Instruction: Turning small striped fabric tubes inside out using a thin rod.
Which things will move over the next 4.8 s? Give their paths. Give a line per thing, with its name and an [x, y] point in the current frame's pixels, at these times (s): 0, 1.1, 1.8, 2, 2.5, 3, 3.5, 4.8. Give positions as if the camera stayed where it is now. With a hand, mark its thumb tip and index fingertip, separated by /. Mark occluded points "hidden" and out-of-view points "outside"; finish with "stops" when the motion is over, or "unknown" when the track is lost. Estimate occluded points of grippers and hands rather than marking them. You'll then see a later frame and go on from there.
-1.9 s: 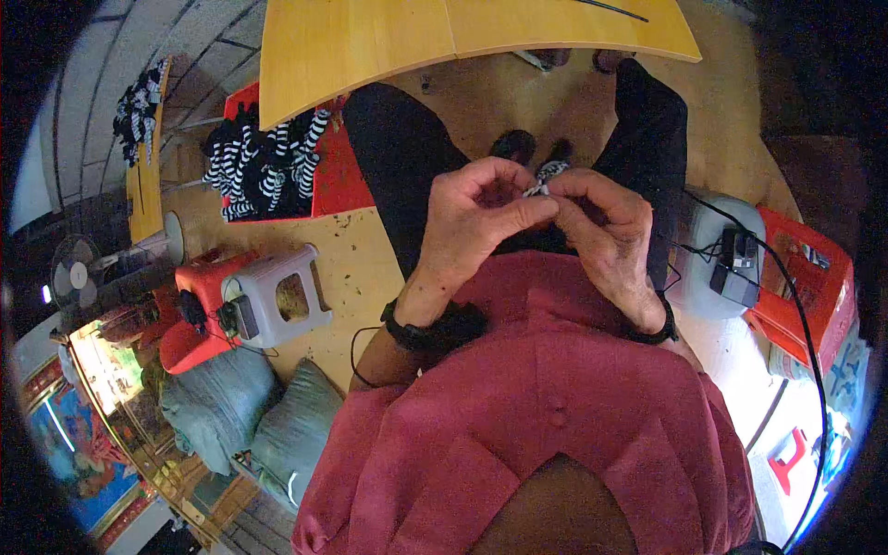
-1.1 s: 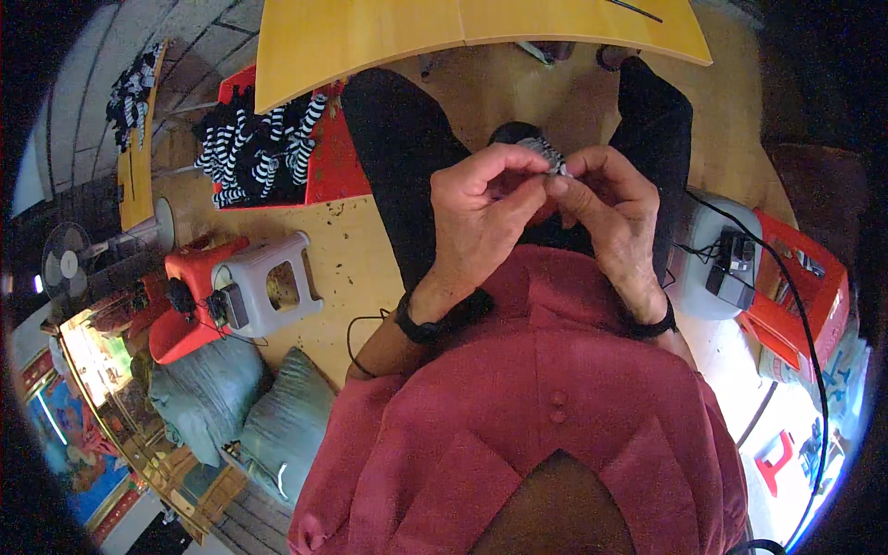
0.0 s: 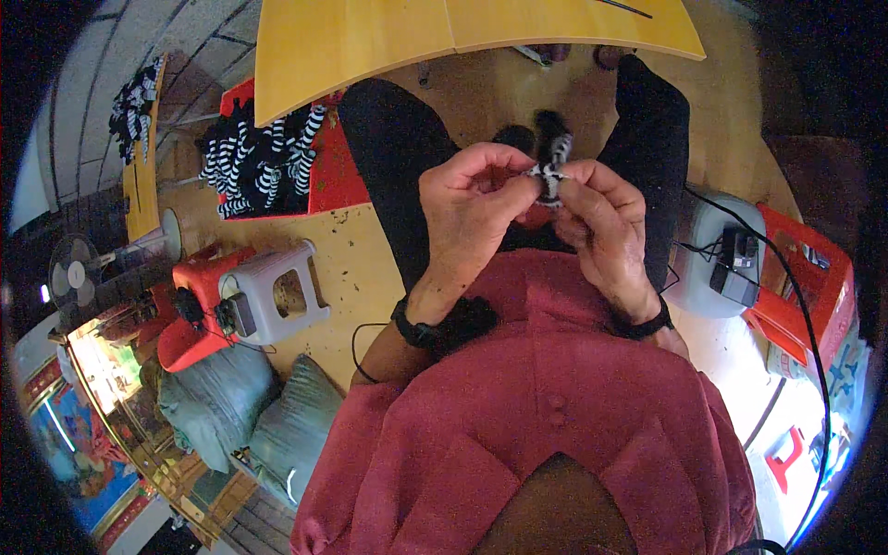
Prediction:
black-and-white striped fabric tube with fuzzy black end: [549, 175] [552, 170] [552, 169] [554, 171] [551, 192] [538, 169] [534, 182] [547, 201]
left hand: [532, 181]/[528, 165] [539, 179]/[529, 157] [545, 191]/[531, 159] [547, 186]/[537, 160] [536, 181]/[534, 164] [538, 193]/[522, 166] [518, 171]/[512, 157] [530, 212]/[522, 174]
right hand: [571, 182]/[560, 183] [575, 177]/[561, 175] [568, 179]/[571, 172] [573, 182]/[566, 170] [575, 202]/[565, 197] [559, 187]/[559, 182] [546, 208]/[548, 203] [574, 184]/[571, 187]

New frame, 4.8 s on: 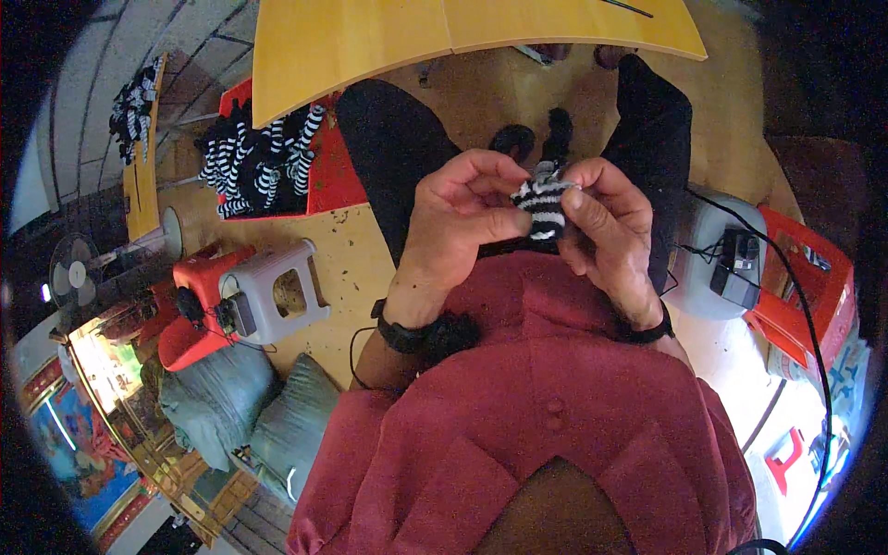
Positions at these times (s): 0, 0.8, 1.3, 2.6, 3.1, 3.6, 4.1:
left hand: [527, 215]/[519, 176] [529, 218]/[522, 196] [519, 201]/[518, 178] [530, 190]/[526, 169] [513, 175]/[506, 158] [522, 195]/[516, 153] [538, 199]/[538, 174]
right hand: [572, 187]/[569, 190] [565, 186]/[564, 185] [575, 200]/[574, 199] [593, 189]/[584, 191] [569, 191]/[573, 186] [584, 188]/[579, 188] [575, 204]/[581, 197]

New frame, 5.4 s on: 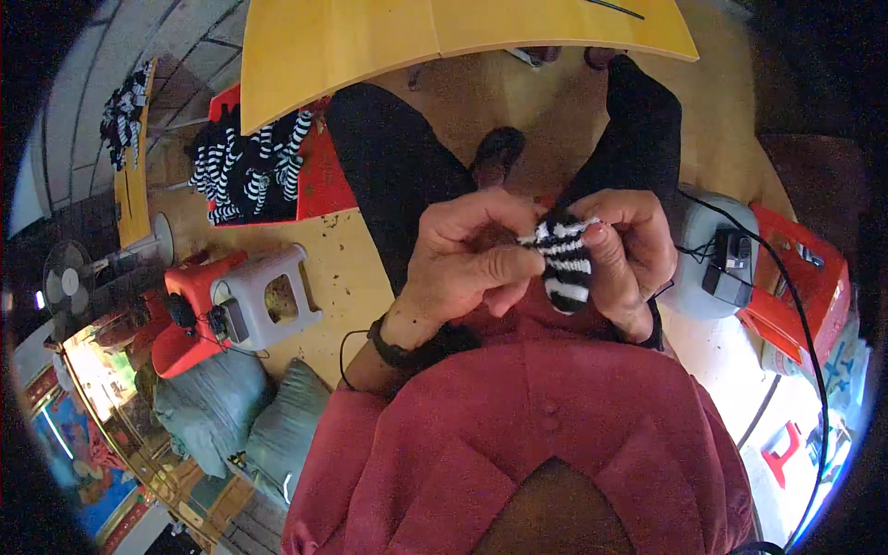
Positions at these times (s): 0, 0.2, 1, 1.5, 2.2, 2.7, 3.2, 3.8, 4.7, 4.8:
black-and-white striped fabric tube with fuzzy black end: [563, 261] [556, 279] [547, 182] [531, 144] [419, 119] [393, 109] [389, 106] [376, 128] [439, 174] [402, 171]
thin black rod: [615, 7] [615, 7] [615, 7] [615, 7] [615, 7] outside [475, 154] [472, 161] hidden hidden
left hand: [535, 260]/[533, 238] [533, 256]/[535, 243] [510, 196]/[534, 166] [496, 149]/[520, 130] [377, 93]/[420, 90] [356, 84]/[391, 76] [345, 83]/[360, 71] [337, 57]/[363, 81] [397, 55]/[429, 72] [344, 64]/[384, 73]
right hand: [586, 226]/[590, 220] [576, 213]/[578, 207] [558, 163]/[553, 163] [560, 148]/[553, 141] [574, 29]/[569, 10] [563, 11]/outside [585, 184]/[575, 166] [565, 200]/[558, 184] [549, 221]/[539, 214] [548, 227]/[538, 214]

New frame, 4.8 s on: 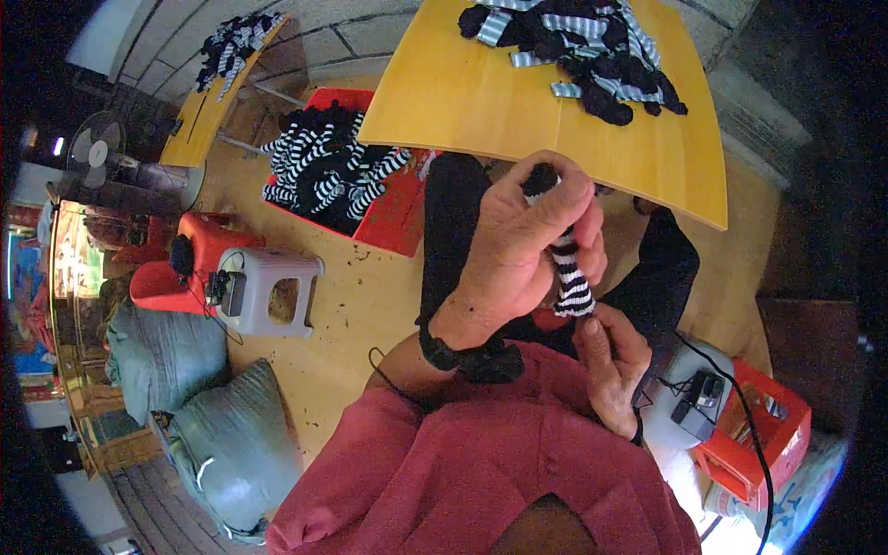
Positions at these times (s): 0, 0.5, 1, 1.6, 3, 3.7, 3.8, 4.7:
black-and-white striped fabric tube with fuzzy black end: [565, 253] [568, 229] [579, 261] [585, 225] [596, 230] [582, 238] [575, 236] [578, 248]
left hand: [570, 178]/[575, 191] [613, 210]/[602, 221] [585, 211]/[610, 198] [606, 251]/[611, 249] [544, 191]/[560, 172] [564, 183]/[574, 151] [557, 176]/[552, 161] [557, 194]/[579, 158]
right hand: [590, 324]/[584, 313] [587, 341]/[586, 333] [581, 334]/[575, 322] [599, 323]/[601, 289] [607, 329]/[611, 296] [599, 326]/[604, 300] stops

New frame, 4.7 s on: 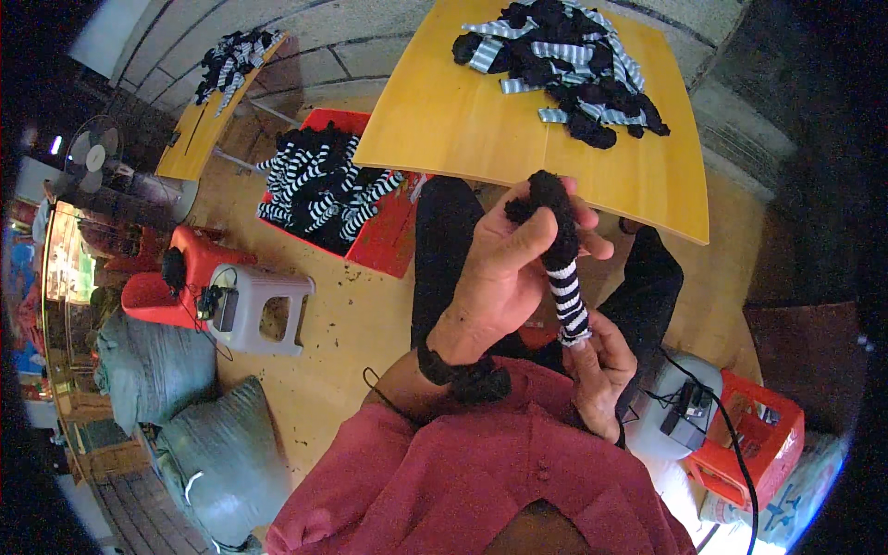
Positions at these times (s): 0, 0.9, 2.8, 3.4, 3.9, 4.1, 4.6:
black-and-white striped fabric tube with fuzzy black end: [561, 264] [585, 276] [561, 255] [586, 250] [560, 258] [555, 258] [545, 259]
left hand: [541, 215]/[562, 182] [568, 237]/[577, 227] [542, 198]/[558, 179] [562, 258]/[563, 237] [533, 203]/[534, 181] [518, 190]/[528, 177] [502, 184]/[512, 174]
right hand: [579, 338]/[583, 313] [584, 353]/[571, 320] [594, 332]/[600, 307] [588, 325]/[600, 294] [588, 337]/[587, 308] [591, 338]/[589, 309] [584, 333]/[584, 301]

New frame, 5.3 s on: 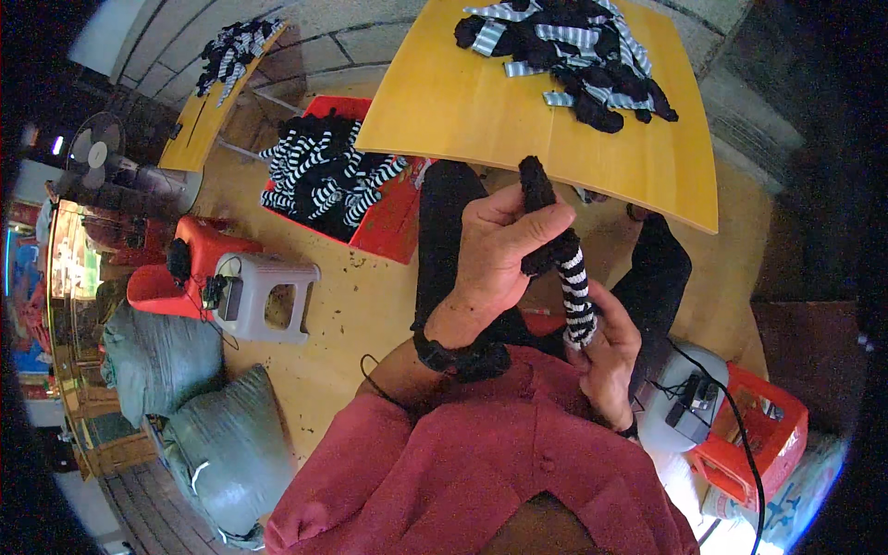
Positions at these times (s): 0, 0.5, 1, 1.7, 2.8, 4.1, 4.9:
black-and-white striped fabric tube with fuzzy black end: [568, 254] [484, 182] [541, 231] [494, 214] [288, 146] hidden hidden
thin black rod: hidden [622, 270] [589, 163] [577, 197] [579, 193] [538, 121] [594, 138]
grey-striped inside-out fabric tube with fuzzy black end: [599, 111] [599, 111] [599, 111] [599, 111] [599, 111] [576, 129] [504, 221]
left hand: [558, 210]/[558, 207] [429, 134]/[444, 137] [561, 189]/[563, 201] [461, 150]/[464, 152] [273, 154]/[272, 153] [551, 179]/[557, 176] [490, 216]/[501, 216]
right hand: [587, 323]/[589, 284] [636, 310]/[638, 301] [575, 227]/[562, 198] [565, 274]/[554, 254] [562, 247]/[555, 242] [588, 172]/[592, 166] [626, 172]/[630, 163]

